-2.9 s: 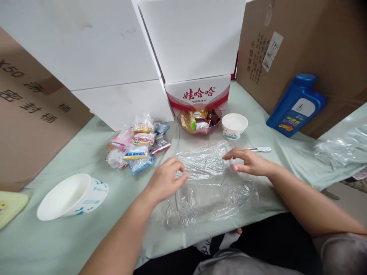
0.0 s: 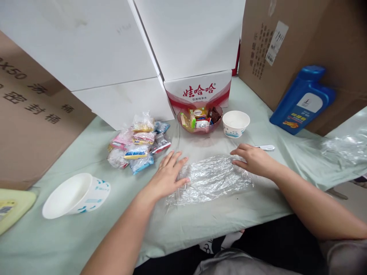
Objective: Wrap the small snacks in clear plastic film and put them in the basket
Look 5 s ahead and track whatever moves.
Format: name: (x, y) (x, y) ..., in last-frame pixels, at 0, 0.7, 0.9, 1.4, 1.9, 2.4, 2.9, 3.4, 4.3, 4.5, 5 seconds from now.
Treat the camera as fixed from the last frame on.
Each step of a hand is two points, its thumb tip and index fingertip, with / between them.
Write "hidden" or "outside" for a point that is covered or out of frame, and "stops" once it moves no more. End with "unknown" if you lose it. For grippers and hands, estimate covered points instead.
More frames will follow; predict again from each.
clear plastic film sheet: (211, 180) (207, 178) (207, 175) (202, 174) (210, 171) (219, 180) (216, 176) (211, 172) (214, 176) (214, 176) (211, 178)
left hand: (189, 180)/(189, 164) (174, 189)/(174, 192) (174, 174)/(174, 177) (164, 169)/(164, 169) (188, 181)/(192, 172) (220, 225)/(233, 201) (217, 211)/(226, 192) (205, 181)/(206, 181) (204, 187)/(211, 186) (206, 186)/(213, 182) (204, 183)/(210, 181)
right hand: (233, 164)/(230, 157) (248, 183)/(244, 185) (241, 170)/(241, 172) (238, 166)/(238, 162) (239, 167)/(240, 167) (240, 172)/(226, 177) (220, 163)/(212, 159) (223, 183)/(216, 171) (215, 169)/(214, 166) (215, 169)/(214, 166) (216, 181)/(208, 176)

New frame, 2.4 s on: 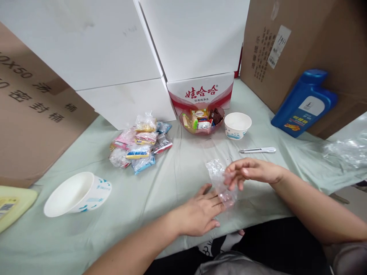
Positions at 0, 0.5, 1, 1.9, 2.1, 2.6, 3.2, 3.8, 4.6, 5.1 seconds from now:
clear plastic film sheet: (221, 182) (218, 177) (213, 174) (216, 177) (216, 177) (213, 179) (233, 124) (236, 128) stops
yellow cake packet: (145, 127) (145, 127) (145, 127) (145, 127) (145, 127) (145, 127) (145, 127) (145, 127) (152, 126) (159, 122)
clear plastic film sheet: (145, 120) (145, 120) (145, 120) (145, 120) (145, 120) (145, 120) (145, 120) (145, 120) (149, 122) (157, 119)
left hand: (221, 227)/(234, 204) (218, 213)/(228, 194) (207, 183)/(208, 182) (206, 188)/(213, 187) (208, 187)/(214, 184) (206, 184)/(211, 183) (200, 178)/(203, 179) (202, 180)/(204, 179) stops
right hand: (243, 174)/(228, 178) (222, 164)/(214, 160) (225, 185)/(218, 173) (217, 170)/(216, 167) (217, 171)/(216, 168) (217, 182)/(210, 178) (235, 125)/(232, 125) (202, 113)/(203, 114) (156, 125)/(154, 121) (159, 129)/(157, 120)

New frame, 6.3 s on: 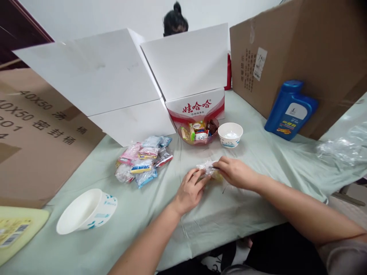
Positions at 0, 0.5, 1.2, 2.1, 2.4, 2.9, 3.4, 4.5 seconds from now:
yellow cake packet: (212, 174) (209, 173) (211, 165) (208, 174) (208, 174) (208, 174) (206, 168) (203, 122)
clear plastic film sheet: (208, 168) (209, 168) (202, 161) (204, 167) (204, 182) (206, 181) (204, 188) (199, 176)
left hand: (201, 186)/(211, 177) (202, 183)/(203, 170) (179, 172)/(177, 173) (181, 176)/(185, 177) (192, 217)/(197, 215) (198, 201)/(206, 203) (198, 191)/(197, 177) (194, 197)/(190, 171)
right hand: (220, 168)/(214, 165) (223, 166)/(220, 152) (231, 150)/(230, 147) (226, 162)/(223, 164) (229, 177)/(228, 176) (214, 198)/(212, 193) (220, 174)/(220, 168) (215, 185)/(205, 169)

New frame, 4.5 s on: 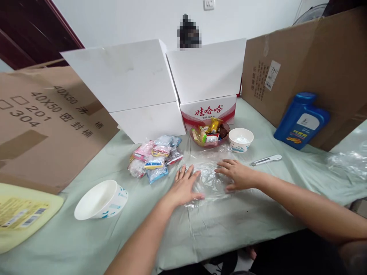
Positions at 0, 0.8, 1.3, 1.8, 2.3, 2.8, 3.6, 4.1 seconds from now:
clear plastic film sheet: (209, 177) (217, 180) (218, 187) (212, 181) (214, 180) (214, 174) (215, 176) (228, 175)
left hand: (203, 197)/(199, 172) (196, 203)/(196, 203) (197, 192)/(193, 190) (189, 175)/(187, 173) (190, 174)/(187, 169) (187, 170)/(177, 166) (186, 194)/(188, 185) (207, 192)/(210, 177)
right hand: (225, 188)/(215, 171) (251, 195)/(249, 196) (240, 177)/(239, 179) (234, 172)/(233, 170) (235, 168)/(237, 163) (240, 163)/(240, 164) (239, 164)/(240, 165) (244, 158)/(243, 155)

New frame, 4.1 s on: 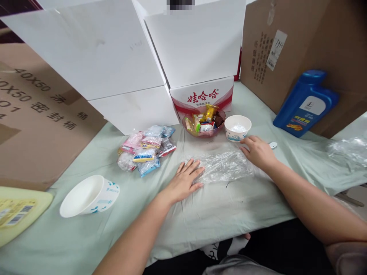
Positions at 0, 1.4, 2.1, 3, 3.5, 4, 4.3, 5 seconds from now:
clear plastic film sheet: (222, 166) (211, 165) (210, 168) (229, 183) (221, 176) (216, 169) (215, 169) (222, 176)
left hand: (201, 184)/(204, 169) (185, 186)/(186, 183) (183, 169)/(182, 167) (222, 219)/(232, 198) (224, 221)/(232, 192) (221, 216)/(228, 189) (210, 184)/(214, 178) (215, 193)/(215, 171)
right hand: (240, 148)/(239, 145) (244, 167)/(243, 168) (239, 158)/(239, 160) (256, 193)/(241, 195) (225, 154)/(218, 154) (226, 201)/(213, 180) (223, 182)/(210, 177) (224, 171)/(220, 165)

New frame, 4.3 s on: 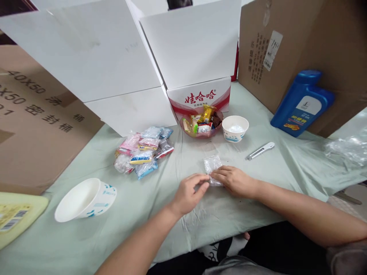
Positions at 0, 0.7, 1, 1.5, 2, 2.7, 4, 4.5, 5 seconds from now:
clear plastic film sheet: (213, 170) (220, 177) (220, 177) (216, 180) (233, 129) hidden hidden hidden hidden
white utility knife: (260, 150) (260, 150) (260, 150) (260, 150) (260, 150) (260, 150) (260, 150) (256, 157) (223, 168)
pink and yellow snack in clear film: (148, 144) (148, 144) (148, 144) (148, 144) (148, 144) (148, 144) (150, 142) (210, 168) (210, 170)
left hand: (208, 186)/(212, 180) (213, 194)/(213, 172) (215, 197)/(219, 188) (207, 188)/(211, 187) (207, 187)/(210, 185) (207, 188)/(210, 184) (151, 145)/(155, 145) (208, 169)/(210, 164) (210, 176)/(206, 164)
right hand: (221, 183)/(208, 178) (222, 172)/(218, 166) (222, 171)/(219, 165) (220, 186)/(214, 183) (231, 129)/(232, 129) unknown

